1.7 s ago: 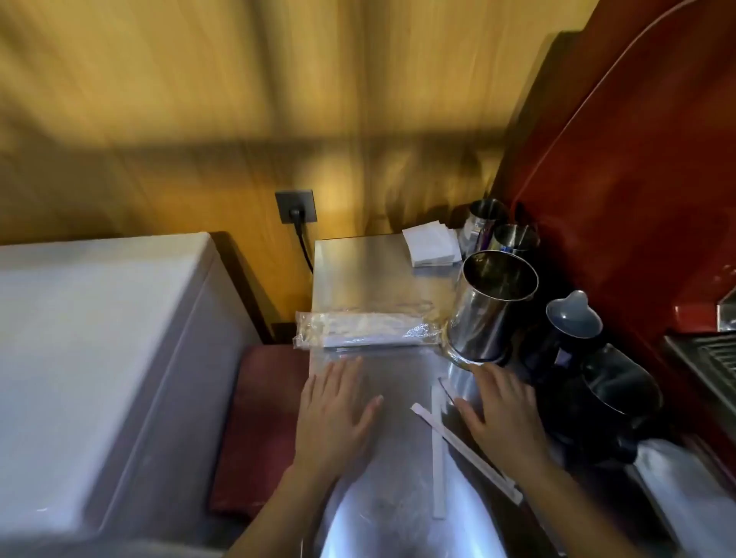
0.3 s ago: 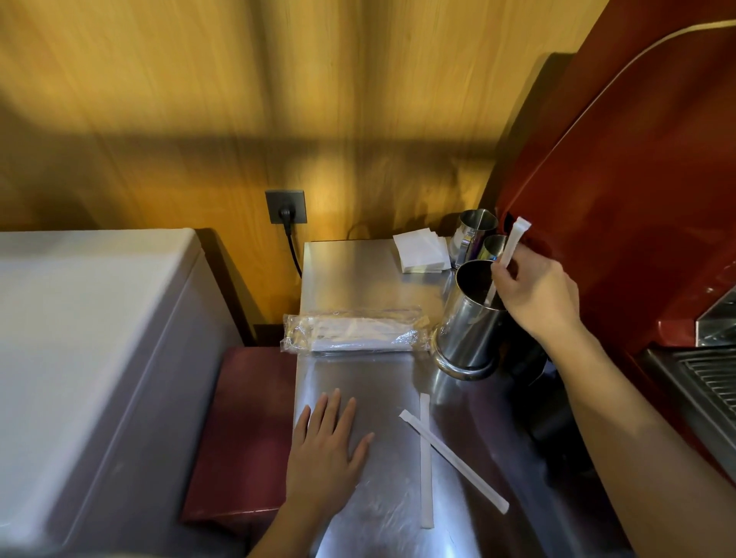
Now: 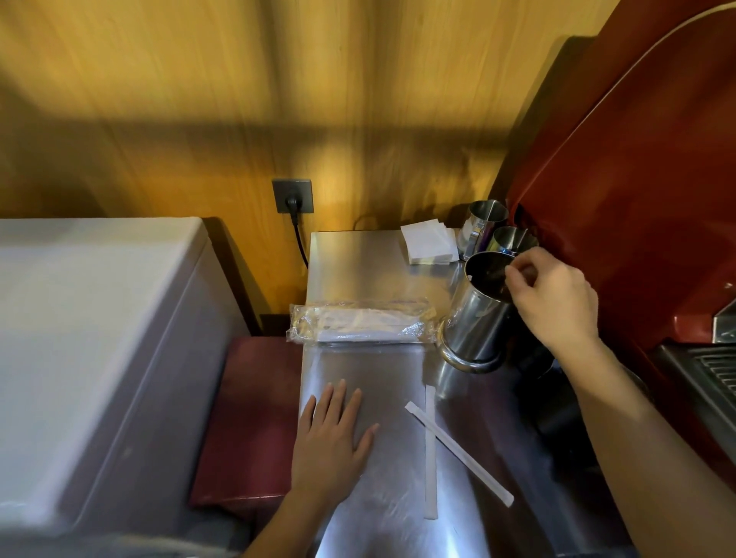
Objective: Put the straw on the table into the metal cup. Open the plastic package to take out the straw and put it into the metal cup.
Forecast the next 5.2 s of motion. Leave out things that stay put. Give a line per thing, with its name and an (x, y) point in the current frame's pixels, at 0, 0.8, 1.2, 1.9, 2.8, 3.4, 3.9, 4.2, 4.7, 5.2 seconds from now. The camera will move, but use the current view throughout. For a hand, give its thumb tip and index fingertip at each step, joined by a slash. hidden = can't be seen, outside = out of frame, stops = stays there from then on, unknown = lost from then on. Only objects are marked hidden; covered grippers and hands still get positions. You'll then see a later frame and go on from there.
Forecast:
paper-wrapped straw: (459, 452) (466, 466) (442, 467) (445, 335) (477, 277) hidden hidden hidden hidden hidden
paper-wrapped straw: (430, 453) (430, 453) (431, 456) (442, 333) (478, 279) stops
clear plastic bag: (362, 323) (362, 323) (362, 323) (362, 323) (362, 323) (363, 321) (365, 327) (368, 326) (362, 345) (356, 345)
bundle of paper-wrapped straws: (366, 324) (366, 324) (366, 324) (366, 324) (366, 324) (365, 322) (366, 330) (371, 333) (365, 361) (364, 361)
left hand: (372, 425)/(358, 399) (372, 424)/(358, 392) (371, 425)/(356, 398) (372, 426)/(357, 401) (372, 431)/(359, 403) (362, 333)/(352, 308) (356, 334)/(362, 301) (352, 338)/(357, 316) (359, 388)/(358, 360) (340, 360)/(349, 334)
right hand: (507, 265)/(513, 266) (439, 431)/(453, 434) (414, 419)/(445, 405) (439, 314)/(453, 335) (476, 251)/(476, 261) (390, 326)/(388, 312) (378, 341)/(375, 309) (378, 341)/(381, 315) (377, 363)/(373, 350) (379, 374)/(368, 348)

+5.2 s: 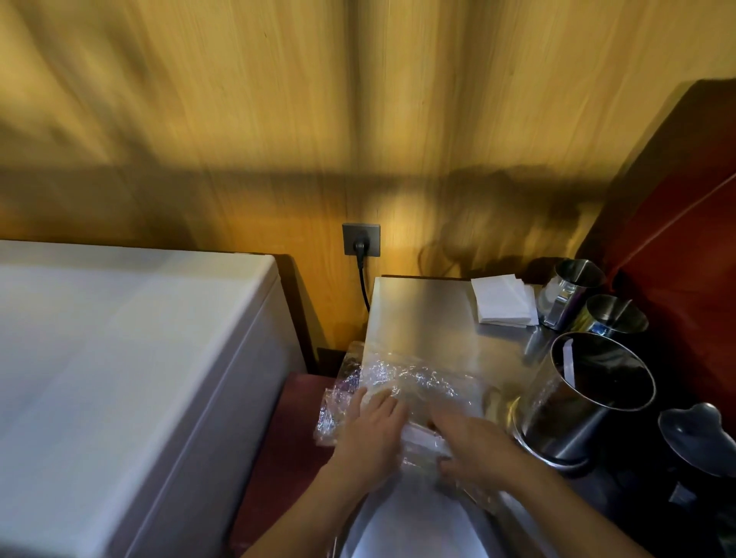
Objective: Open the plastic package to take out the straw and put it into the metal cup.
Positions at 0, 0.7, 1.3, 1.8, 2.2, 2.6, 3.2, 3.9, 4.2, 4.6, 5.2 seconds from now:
clear plastic bag: (412, 416) (400, 425) (397, 441) (392, 387) (388, 371) (394, 376) (420, 313) (459, 305) (451, 260) (432, 241) (427, 357)
bundle of paper-wrapped straws: (420, 437) (416, 481) (416, 493) (401, 473) (401, 472) (400, 462) (433, 410) (469, 403) (495, 367) (512, 351) (536, 431)
left hand: (394, 433)/(405, 403) (396, 495)/(398, 478) (389, 493)/(410, 457) (394, 531)/(408, 480) (414, 472)/(406, 464) (473, 292)/(487, 234) (451, 232)/(457, 196) (517, 152)/(518, 171) (488, 85)/(502, 102) (438, 36)/(455, 43) (339, 241)/(349, 250)
right hand: (435, 456)/(426, 421) (427, 400)/(435, 346) (435, 397)/(449, 387) (449, 329)/(459, 334) (438, 299)/(454, 299) (448, 288)/(451, 290) (499, 306)/(495, 306) (501, 333)/(500, 330) (530, 336)/(532, 340) (587, 322)/(578, 309) (605, 349)/(600, 351)

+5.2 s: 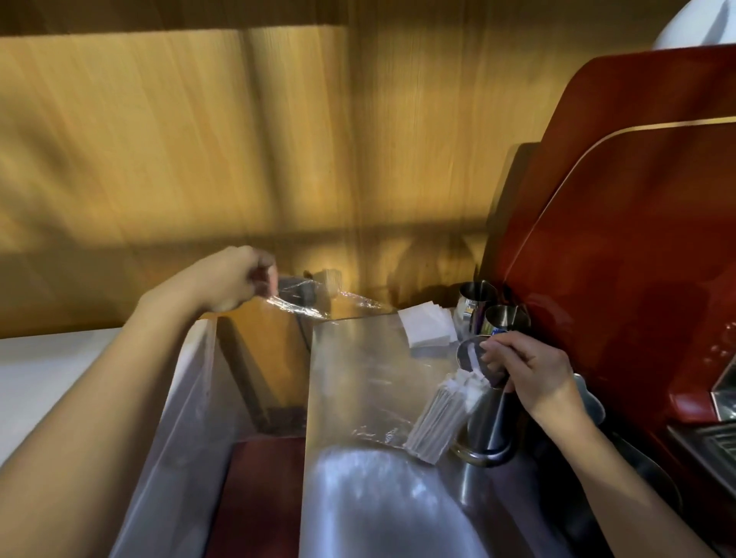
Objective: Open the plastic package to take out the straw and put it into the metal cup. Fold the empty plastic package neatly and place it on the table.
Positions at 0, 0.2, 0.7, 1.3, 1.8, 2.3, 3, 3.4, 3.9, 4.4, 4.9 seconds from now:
clear plastic bag: (351, 374) (354, 377) (364, 391) (368, 399) (349, 392) (370, 350) (478, 273) (579, 265) (707, 266) (618, 254) (516, 270)
bundle of paper-wrapped straws: (445, 416) (445, 417) (462, 424) (421, 434) (391, 438) (382, 411) (457, 358) (575, 385) (696, 412) (630, 371) (544, 341)
left hand: (265, 290)/(274, 295) (312, 319)/(312, 288) (390, 322)/(391, 326) (365, 335)/(363, 339) (358, 325)/(354, 333) (382, 296)/(382, 297) (462, 194)/(455, 196) (549, 180)/(543, 186) (635, 173)/(634, 175) (526, 194)/(526, 199) (440, 230)/(440, 222)
right hand: (485, 341)/(476, 341) (478, 342)/(470, 344) (490, 366)/(489, 367) (455, 353)/(454, 361) (478, 347)/(474, 349) (489, 353)/(493, 341) (566, 384)/(567, 382) outside outside outside (665, 241)/(662, 245)

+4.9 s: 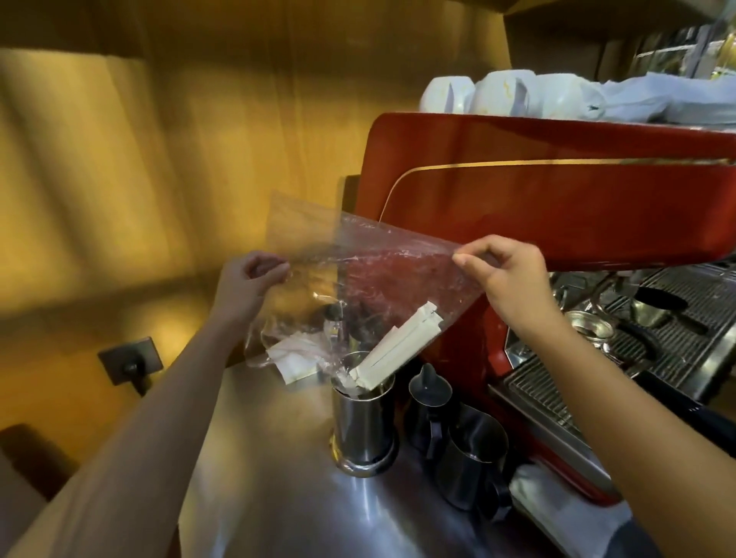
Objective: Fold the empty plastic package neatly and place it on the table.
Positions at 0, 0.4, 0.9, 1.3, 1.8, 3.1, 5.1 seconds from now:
clear plastic bag: (362, 293) (338, 289) (331, 287) (315, 274) (315, 267) (315, 258) (367, 368)
bundle of paper-wrapped straws: (397, 347) (378, 344) (374, 344) (374, 334) (361, 383) stops
left hand: (290, 267)/(289, 260) (268, 245)/(268, 250) (261, 267)/(257, 262) (250, 293)/(252, 293) (244, 287)/(245, 285) (238, 270)/(240, 266) unknown
right hand: (454, 254)/(452, 257) (419, 234)/(424, 226) (408, 297)/(401, 301) (409, 266)/(404, 271) (416, 251)/(411, 256) (398, 247)/(397, 250) (453, 319)/(452, 334)

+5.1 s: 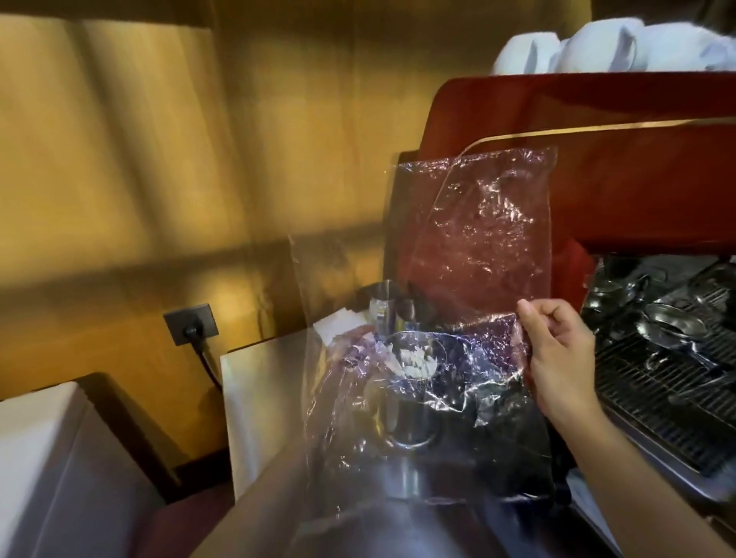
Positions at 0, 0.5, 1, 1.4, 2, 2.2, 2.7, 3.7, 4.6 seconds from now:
clear plastic bag: (423, 345) (416, 366) (391, 380) (345, 363) (318, 360) (318, 395) (310, 427) (265, 449) (261, 447)
right hand: (521, 301)/(520, 317) (514, 328)/(512, 344) (488, 333)/(488, 352) (414, 356)/(415, 345) (403, 350)/(390, 338) (400, 351)/(389, 347) (388, 356)/(376, 333) (306, 410)/(305, 405) (322, 421)/(322, 415)

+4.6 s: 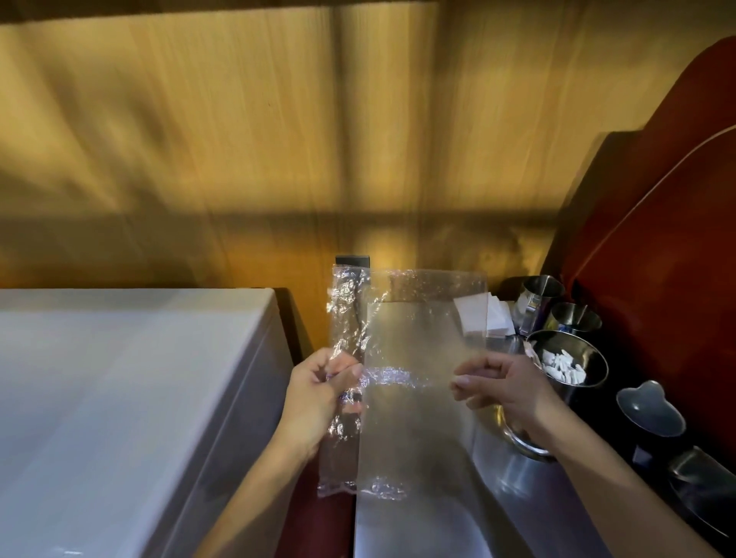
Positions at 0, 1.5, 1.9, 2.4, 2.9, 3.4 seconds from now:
clear plastic bag: (400, 380) (421, 456) (440, 476) (440, 479) (431, 470) (426, 451)
left hand: (363, 371)/(352, 374) (343, 406)/(370, 405) (352, 384)/(375, 409) (419, 474)/(416, 466) (401, 462)/(385, 439) (410, 460)/(399, 437)
right hand: (455, 380)/(457, 376) (491, 406)/(482, 403) (478, 428)/(477, 404) (463, 440)/(448, 385) (461, 455)/(478, 402) (440, 452)/(443, 423)

